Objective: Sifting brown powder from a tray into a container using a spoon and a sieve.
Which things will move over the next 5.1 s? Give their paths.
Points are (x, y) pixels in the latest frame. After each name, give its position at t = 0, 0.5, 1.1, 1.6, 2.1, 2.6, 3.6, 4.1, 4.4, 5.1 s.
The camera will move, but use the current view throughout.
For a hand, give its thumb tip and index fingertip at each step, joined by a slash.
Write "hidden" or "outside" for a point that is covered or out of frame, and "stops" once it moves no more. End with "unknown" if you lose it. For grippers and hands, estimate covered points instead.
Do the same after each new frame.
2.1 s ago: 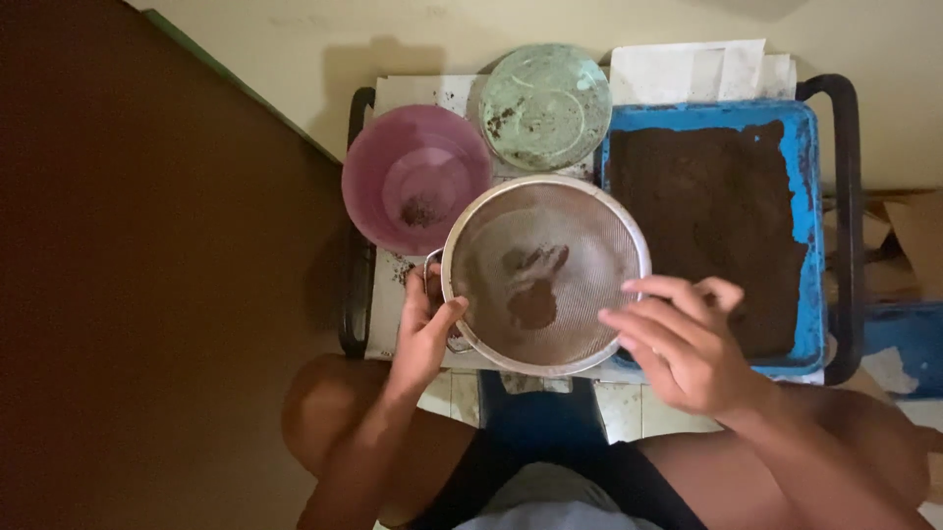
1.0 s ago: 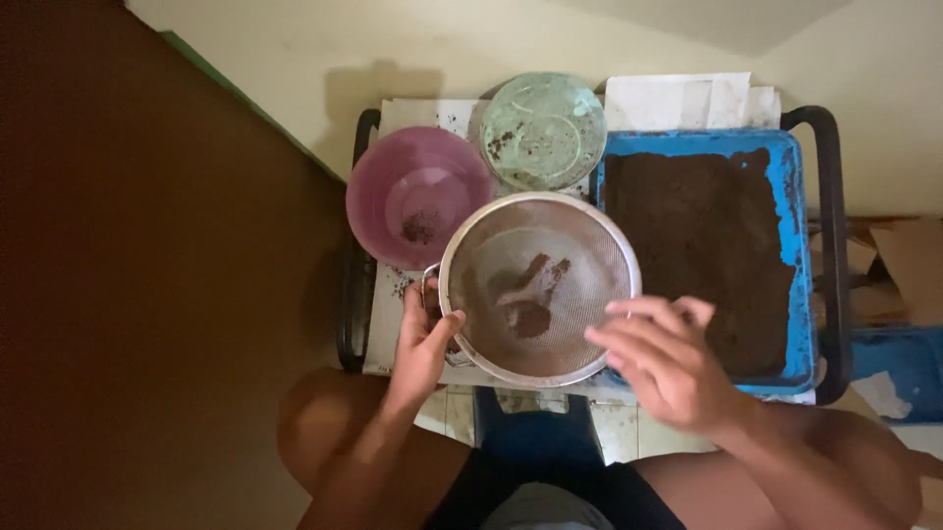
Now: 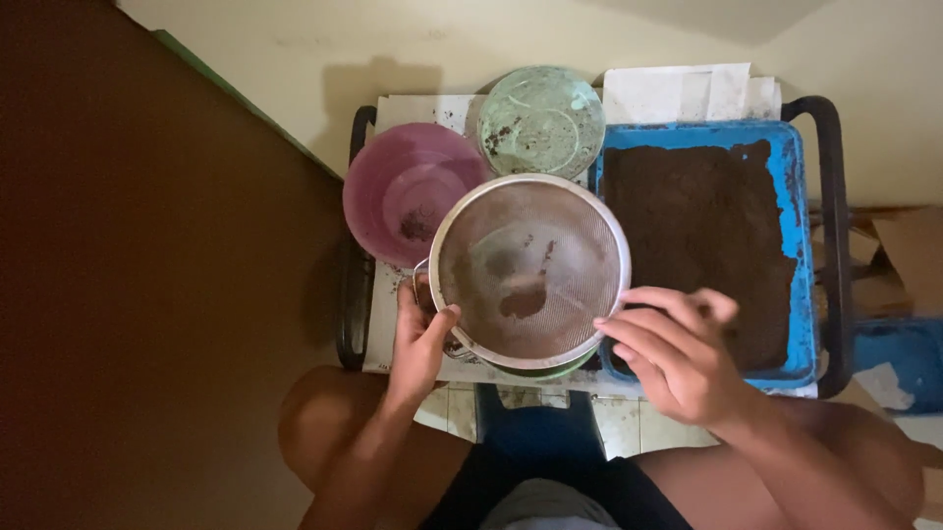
metal spoon: (572, 302) (586, 297) (607, 283) (612, 276) (605, 274) (616, 267) (632, 276) (570, 318) (559, 317) (588, 281)
right hand: (615, 336)/(596, 319) (615, 339)/(602, 324) (626, 337)/(612, 317) (630, 330)/(616, 307) (633, 312)/(620, 300) (655, 318)/(644, 298) (673, 334)/(657, 309) (619, 359)/(602, 343) (612, 360)/(593, 344) (623, 316)/(610, 301)

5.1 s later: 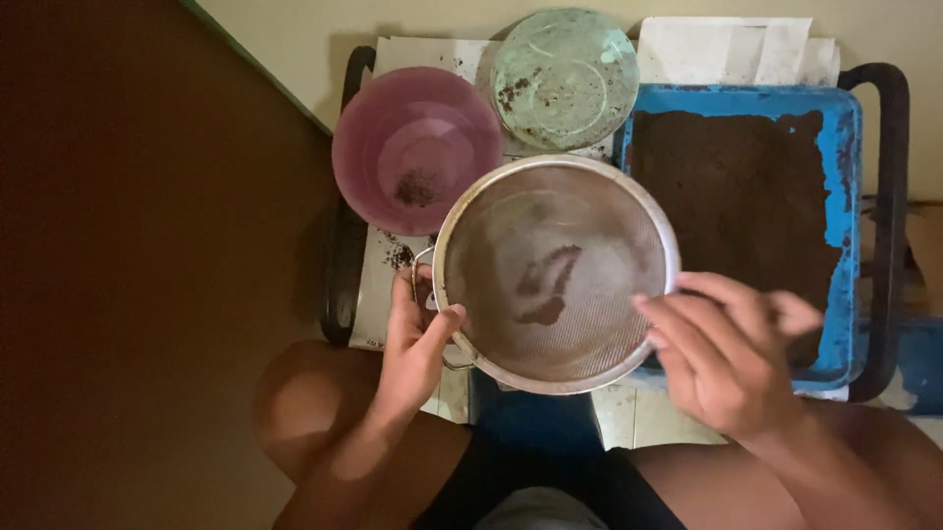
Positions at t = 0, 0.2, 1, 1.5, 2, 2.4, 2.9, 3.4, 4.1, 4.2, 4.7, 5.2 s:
metal spoon: (611, 283) (579, 317) (592, 314) (597, 329) (600, 313) (608, 324) (604, 319) (601, 338) (620, 313) (723, 279) outside (879, 157)
left hand: (455, 314)/(443, 274) (457, 314)/(444, 274) (456, 312)/(446, 272) (456, 312)/(444, 273) (456, 312)/(447, 271) (455, 311)/(447, 269) (457, 312)/(447, 270) (455, 310)/(448, 270) (456, 312)/(446, 264) (450, 314)/(442, 268) (430, 302)/(415, 260) (435, 296)/(425, 260)
right hand: (647, 326)/(635, 309) (638, 365)/(617, 344) (650, 358)/(629, 341) (655, 375)/(632, 351) (653, 377)/(638, 351) (667, 375)/(651, 350) (661, 373)/(638, 349) (661, 389)/(638, 365) (685, 368)/(668, 346) (795, 355)/(773, 344) outside (893, 186)/(889, 171)

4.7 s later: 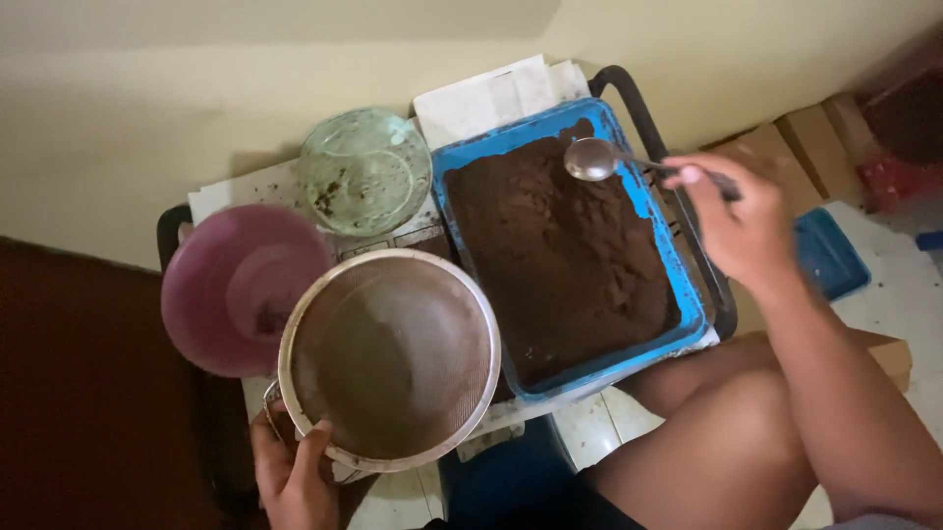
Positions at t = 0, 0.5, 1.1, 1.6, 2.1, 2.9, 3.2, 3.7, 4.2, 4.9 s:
metal spoon: (645, 165) (605, 165) (620, 161) (574, 195) (600, 159) (573, 224) (597, 179) (600, 158) (606, 172) (624, 155)
left hand: (320, 435)/(292, 401) (322, 427)/(304, 395) (336, 413)/(305, 389) (343, 416)/(299, 392) (334, 419)/(308, 390) (331, 413)/(298, 385) (328, 414)/(295, 385) stops
right hand: (687, 173)/(672, 163) (626, 181)/(617, 172) (661, 166)/(651, 160) (630, 220)/(612, 207) (623, 169)/(613, 163) (631, 245)/(612, 233) (644, 199)/(629, 187) (616, 161)/(608, 160) (647, 183)/(635, 175) (652, 160)/(638, 158)

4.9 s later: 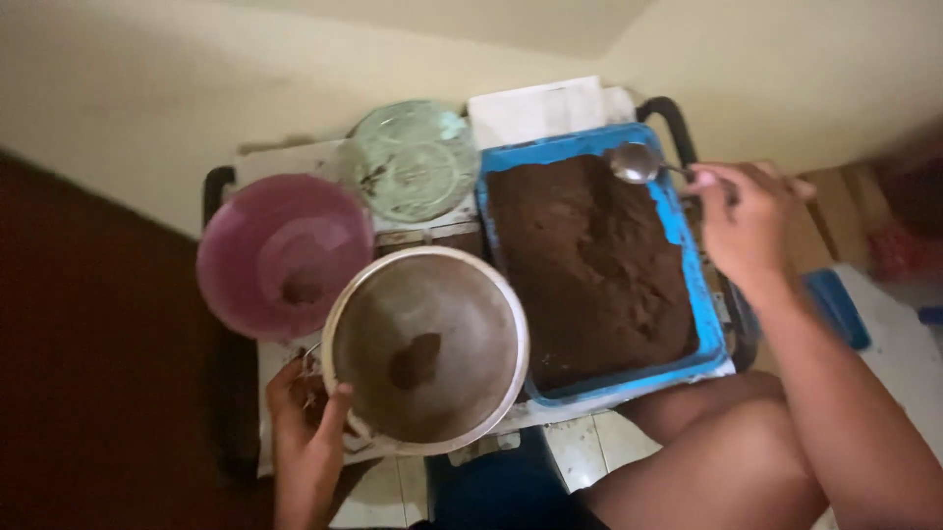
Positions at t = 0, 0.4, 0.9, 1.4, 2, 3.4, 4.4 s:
metal spoon: (676, 171) (644, 182) (674, 186) (649, 204) (672, 174) (678, 165) (608, 237)
left hand: (341, 394)/(303, 363) (340, 394)/(305, 369) (348, 390)/(306, 357) (347, 393)/(305, 359) (243, 400)/(267, 398) (322, 395)/(289, 365) (326, 393)/(289, 366)
right hand: (705, 180)/(691, 175) (663, 187)/(653, 186) (708, 194)/(694, 188) (706, 237)/(692, 220) (694, 182)/(683, 177) (716, 183)/(703, 174) (664, 254)/(650, 245)

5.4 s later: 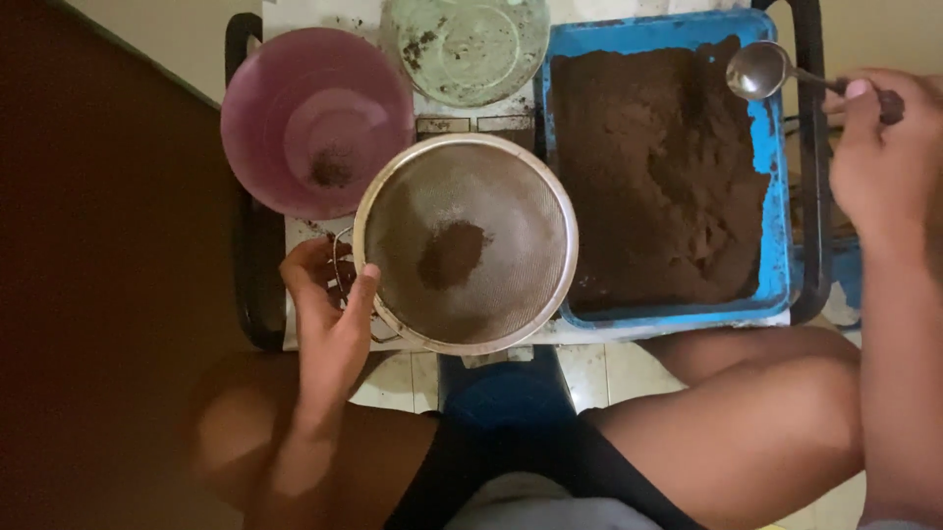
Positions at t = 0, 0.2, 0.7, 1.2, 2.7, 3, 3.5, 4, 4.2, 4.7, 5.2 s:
metal spoon: (810, 79) (806, 83) (808, 96) (824, 79) (770, 69) (767, 65) (756, 58) (776, 58) (728, 95) (797, 40) (792, 48)
left hand: (368, 273)/(328, 239) (363, 267)/(332, 237) (454, 398)/(465, 382) (538, 378)/(537, 374) (309, 378)/(315, 371) (297, 225)/(286, 204) (334, 198)/(330, 189) (329, 195)/(336, 193) (334, 197)/(341, 194) (363, 204)/(360, 189) (367, 201)/(356, 177)
right hand: (865, 94)/(853, 84) (864, 94)/(847, 87) (860, 100)/(849, 99) (884, 91)/(874, 77) (792, 88)/(783, 74) (792, 82)/(780, 72) (785, 82)/(773, 74) (816, 72)/(795, 70) (778, 132)/(759, 126) (840, 62)/(832, 51) (831, 62)/(821, 51)

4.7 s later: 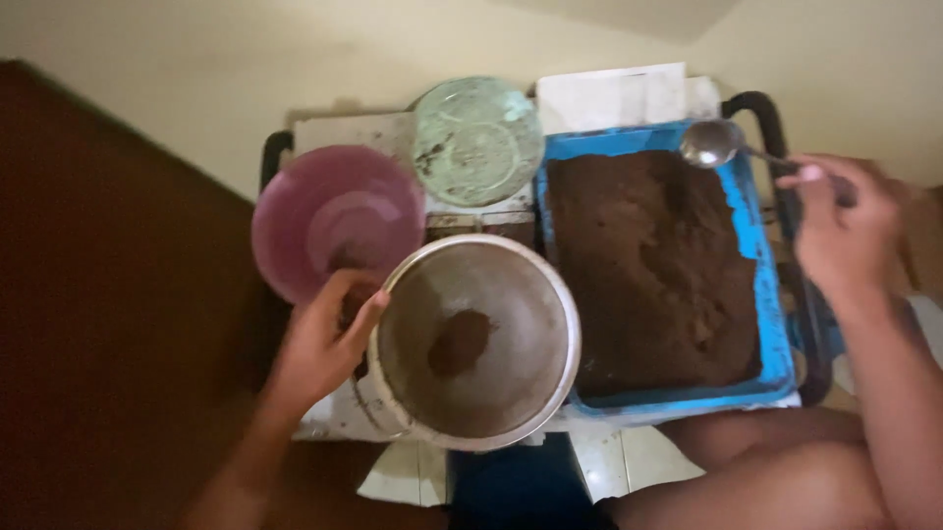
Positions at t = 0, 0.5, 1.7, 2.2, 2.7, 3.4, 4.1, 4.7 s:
metal spoon: (766, 158) (763, 165) (742, 179) (763, 157) (756, 174) (756, 175) (753, 183) (760, 182)
right hand: (808, 176)/(799, 166) (800, 177)/(788, 167) (789, 213)/(776, 195) (787, 177)/(775, 166) (791, 178)/(776, 173) (785, 194)/(771, 180) (790, 181)/(770, 187) (803, 185)/(786, 181)

